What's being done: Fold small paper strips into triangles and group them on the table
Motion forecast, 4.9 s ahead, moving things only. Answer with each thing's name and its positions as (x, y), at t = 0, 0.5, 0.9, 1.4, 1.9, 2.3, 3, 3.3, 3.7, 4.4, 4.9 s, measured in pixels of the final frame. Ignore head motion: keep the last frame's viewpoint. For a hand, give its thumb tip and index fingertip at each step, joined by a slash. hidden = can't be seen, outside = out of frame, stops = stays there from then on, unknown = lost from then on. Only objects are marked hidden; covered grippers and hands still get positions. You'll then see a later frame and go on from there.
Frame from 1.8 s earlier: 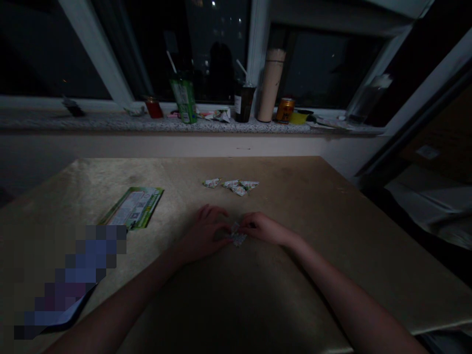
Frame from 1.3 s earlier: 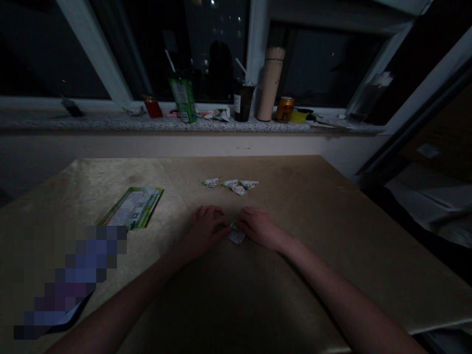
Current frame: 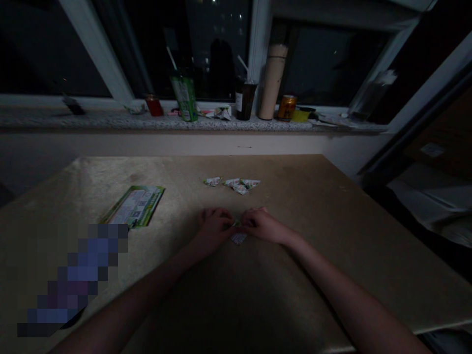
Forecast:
left hand: (238, 227)/(233, 230) (245, 251)/(245, 235) (252, 271)/(243, 240) (254, 275)/(244, 241) (255, 276)/(244, 239) (255, 276)/(243, 236) (256, 279)/(243, 234) (256, 278)/(244, 234) (258, 280)/(246, 235) (254, 274)/(241, 232) (256, 266)/(243, 232)
right hand: (239, 228)/(245, 230) (241, 225)/(243, 229) (241, 226)/(242, 228) (238, 223)/(241, 226) (238, 222)/(242, 225) (241, 225)/(244, 228) (240, 224)/(243, 225) (245, 219)/(245, 225) (252, 243)/(244, 232) (247, 242)/(239, 232) (243, 240)/(237, 234)

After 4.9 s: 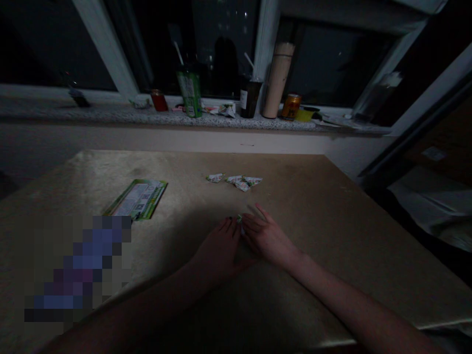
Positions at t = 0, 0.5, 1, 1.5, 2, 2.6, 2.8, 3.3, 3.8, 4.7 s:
left hand: (256, 261)/(244, 228) (236, 257)/(239, 228) (237, 258)/(237, 228) (233, 255)/(233, 226) (227, 256)/(230, 226) (237, 260)/(243, 230) (237, 265)/(244, 231) (238, 263)/(246, 230) (232, 239)/(237, 220) (233, 238)/(237, 225)
right hand: (244, 235)/(238, 229) (246, 238)/(238, 230) (241, 237)/(235, 230) (239, 236)/(236, 228) (240, 237)/(235, 228) (244, 235)/(239, 231) (249, 234)/(241, 229) (253, 233)/(247, 229) (248, 234)/(245, 229) (247, 226)/(249, 228)

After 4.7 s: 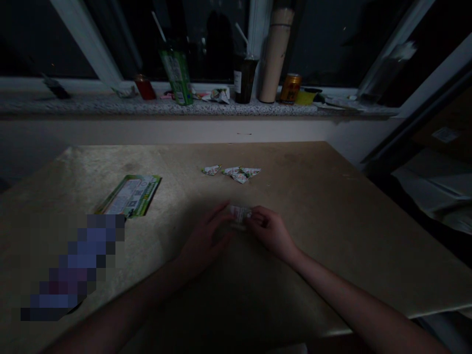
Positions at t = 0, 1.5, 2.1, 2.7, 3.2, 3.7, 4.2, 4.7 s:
small printed folded paper: (240, 215) (236, 225) (238, 219) stops
left hand: (231, 232)/(235, 219) (222, 233)/(229, 234) (229, 226)/(230, 223) (228, 218)/(227, 219) (228, 217)/(226, 219) (251, 265)/(244, 231) stops
right hand: (245, 219)/(248, 221) (243, 238)/(242, 234) (243, 228)/(247, 223) (242, 216)/(244, 219) stops

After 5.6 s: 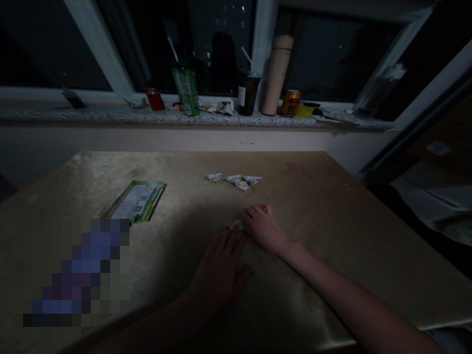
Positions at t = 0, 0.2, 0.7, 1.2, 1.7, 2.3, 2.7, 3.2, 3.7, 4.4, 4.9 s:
left hand: (250, 267)/(247, 235) (251, 269)/(248, 235) (251, 270)/(244, 233) (249, 272)/(245, 230) (252, 268)/(249, 229) (251, 270)/(248, 230) (251, 270)/(248, 230) (245, 262)/(248, 230) (247, 264)/(248, 230) (246, 264)/(249, 231) (238, 267)/(240, 231)
right hand: (244, 223)/(245, 223) (244, 223)/(245, 224) (245, 220)/(250, 226) (251, 226)/(258, 229) (250, 225)/(256, 229) (250, 227)/(262, 224) (248, 229)/(258, 226) stops

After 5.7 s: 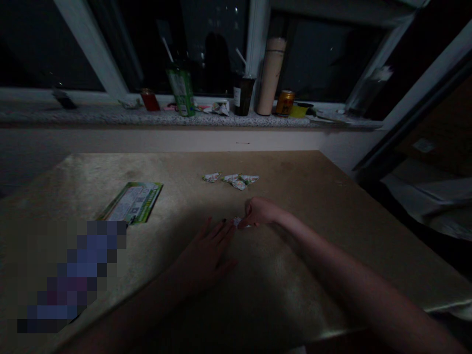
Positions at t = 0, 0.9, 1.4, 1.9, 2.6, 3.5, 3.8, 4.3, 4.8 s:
left hand: (236, 261)/(239, 230) (229, 265)/(230, 230) (230, 249)/(231, 228) (237, 229)/(243, 224) (240, 229)/(241, 223) (237, 223)/(238, 217) (237, 223)/(237, 219) (235, 225)/(236, 220) (231, 224)/(235, 217)
right hand: (239, 227)/(253, 226) (239, 227)/(249, 224) (239, 226)/(251, 225) (240, 225)/(249, 225) (245, 223)/(244, 220) (236, 220)/(237, 217) (235, 221)/(236, 216) stops

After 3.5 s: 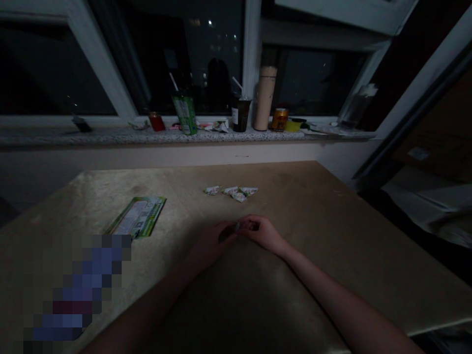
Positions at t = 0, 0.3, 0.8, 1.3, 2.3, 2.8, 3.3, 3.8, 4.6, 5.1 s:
small printed folded paper: (238, 227) (236, 227) (234, 229) (235, 234) (232, 229) (231, 234) (235, 231) (233, 237) (237, 242) (235, 242)
left hand: (237, 236)/(238, 229) (238, 236)/(238, 231) (235, 238)/(236, 232) (232, 236)/(235, 230) (236, 239)/(227, 223) (238, 245)/(233, 230) (239, 241)/(235, 243) (239, 246)/(235, 250) (242, 248)/(237, 262) (242, 251)/(239, 268)
right hand: (237, 233)/(237, 229) (235, 233)/(236, 229) (236, 233)/(232, 229) (242, 234)/(233, 228) (239, 230)/(236, 224) (234, 233)/(234, 231) (238, 227)/(240, 230) (234, 232)/(240, 241) (235, 230)/(236, 249) (230, 237)/(238, 259)

